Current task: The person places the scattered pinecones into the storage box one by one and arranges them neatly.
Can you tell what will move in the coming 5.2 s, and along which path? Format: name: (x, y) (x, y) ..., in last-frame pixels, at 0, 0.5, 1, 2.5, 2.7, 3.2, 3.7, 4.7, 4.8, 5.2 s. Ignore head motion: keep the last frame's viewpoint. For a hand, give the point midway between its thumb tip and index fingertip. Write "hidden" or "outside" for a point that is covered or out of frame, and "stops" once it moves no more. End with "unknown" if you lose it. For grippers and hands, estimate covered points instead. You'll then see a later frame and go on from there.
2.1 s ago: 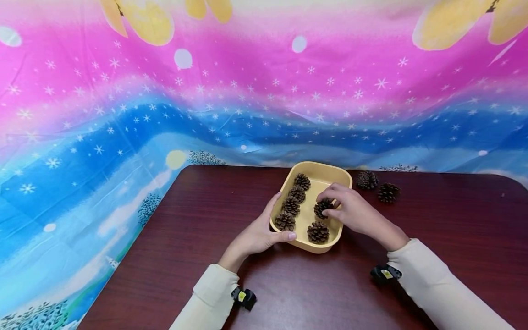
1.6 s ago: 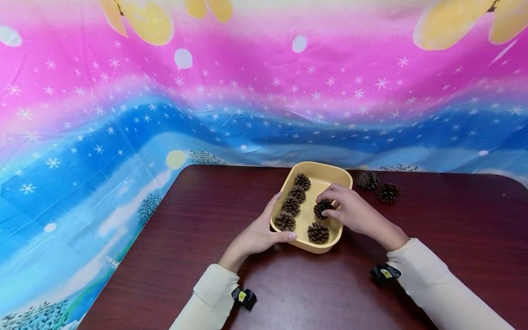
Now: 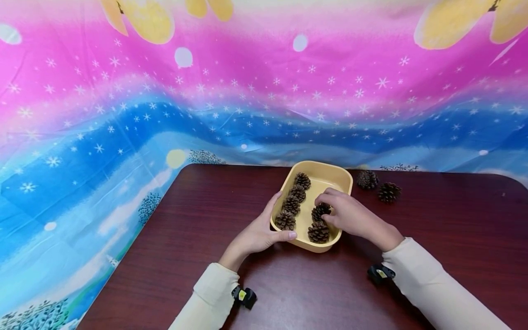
right hand: (322, 213) (322, 213) (322, 211) (322, 212) (321, 211) (321, 208) (322, 205) (344, 191) (346, 190) (359, 188)

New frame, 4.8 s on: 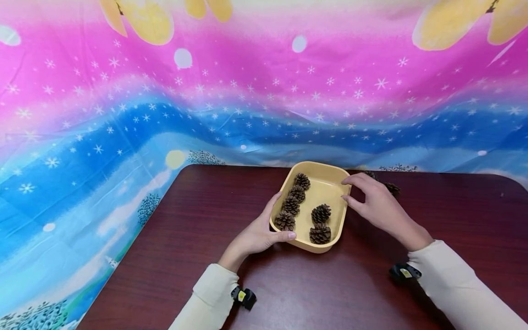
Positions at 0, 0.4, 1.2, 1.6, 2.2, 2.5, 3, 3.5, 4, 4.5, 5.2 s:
right hand: (346, 191) (359, 189) (372, 190) (376, 191) (378, 193) (379, 193) (382, 194) (383, 193) (389, 192) (392, 191) (402, 191)

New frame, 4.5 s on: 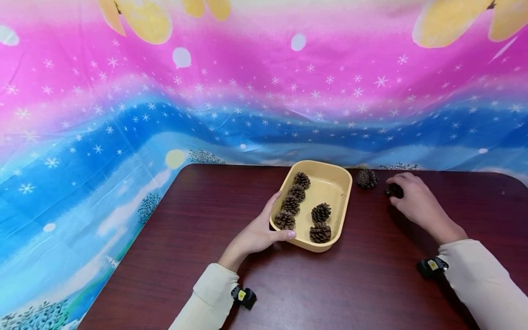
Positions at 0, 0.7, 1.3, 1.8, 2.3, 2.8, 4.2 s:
brown pinecone: (395, 191) (401, 190) (400, 191) (398, 191) (395, 193) (390, 193) (368, 182)
right hand: (393, 190) (402, 190) (402, 190) (399, 191) (395, 189) (390, 187) (369, 178)

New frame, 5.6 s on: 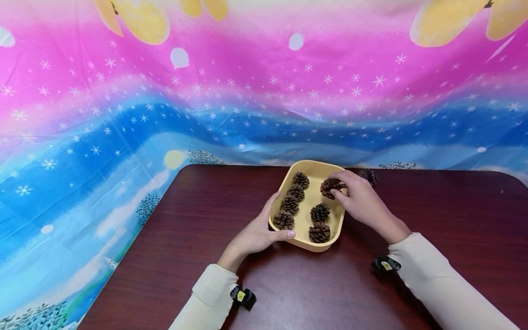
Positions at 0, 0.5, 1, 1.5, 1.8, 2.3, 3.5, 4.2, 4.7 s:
brown pinecone: (332, 188) (328, 191) (327, 193) (324, 200) stops
right hand: (334, 184) (329, 186) (328, 187) (327, 192) (324, 194) (326, 195) (326, 196) (327, 193) (334, 188)

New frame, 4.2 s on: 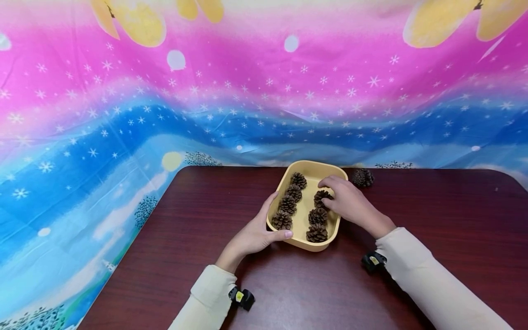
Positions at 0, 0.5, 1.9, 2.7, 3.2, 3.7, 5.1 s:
right hand: (324, 193) (331, 188) (367, 176) (368, 174) (368, 174) (369, 175) (366, 178)

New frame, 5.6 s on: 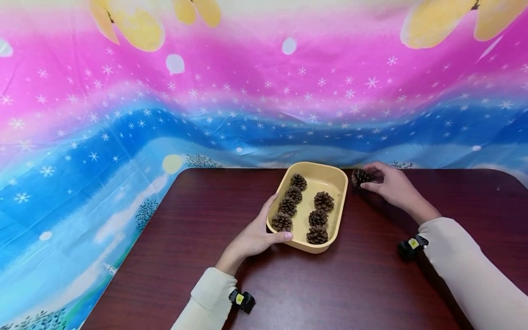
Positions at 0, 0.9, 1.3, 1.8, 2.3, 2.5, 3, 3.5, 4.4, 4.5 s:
brown pinecone: (361, 179) (357, 170) (350, 168) (340, 172) (334, 176) (333, 176) (330, 179) (328, 181) stops
right hand: (364, 176) (359, 168) (353, 164) (342, 169) (335, 173) (333, 173) (331, 175) (328, 178) stops

